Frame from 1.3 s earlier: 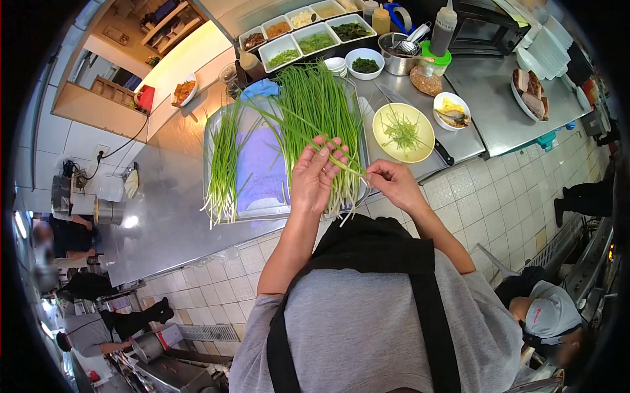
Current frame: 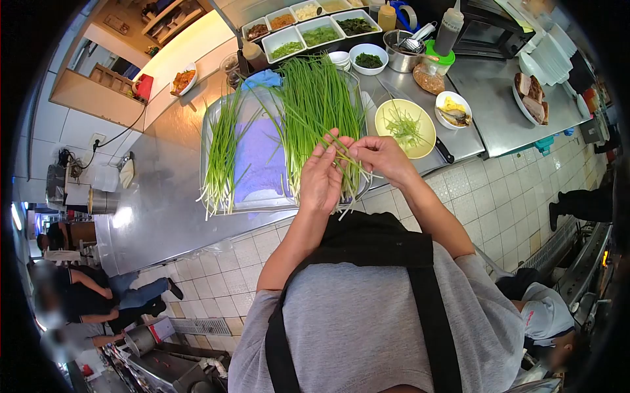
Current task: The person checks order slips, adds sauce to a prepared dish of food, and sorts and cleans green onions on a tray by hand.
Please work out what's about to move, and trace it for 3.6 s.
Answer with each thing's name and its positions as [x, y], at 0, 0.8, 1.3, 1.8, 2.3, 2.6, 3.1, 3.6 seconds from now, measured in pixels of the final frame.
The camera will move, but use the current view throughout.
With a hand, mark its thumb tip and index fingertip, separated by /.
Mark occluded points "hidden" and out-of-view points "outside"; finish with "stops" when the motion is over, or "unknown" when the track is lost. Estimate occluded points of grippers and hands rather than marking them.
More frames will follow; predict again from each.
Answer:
small bunch of green onions: [313, 138] [295, 142] [299, 133] [284, 127] [277, 139] [278, 150] [217, 153] [214, 160]
thin strip of onion skin: hidden hidden hidden [348, 149] [400, 116] [384, 91] [382, 107] hidden
left hand: [330, 145]/[336, 134] [293, 139]/[297, 129] [310, 131]/[312, 121] [291, 131]/[293, 120] [295, 147]/[307, 141] [302, 171]/[314, 169] [212, 167]/[210, 165] [279, 139]/[275, 140]
right hand: [352, 152]/[351, 156] [385, 133]/[381, 135] [359, 151]/[361, 146] [379, 140]/[374, 141] [412, 124]/[411, 118] [384, 111]/[384, 108] [390, 118]/[389, 114] unknown

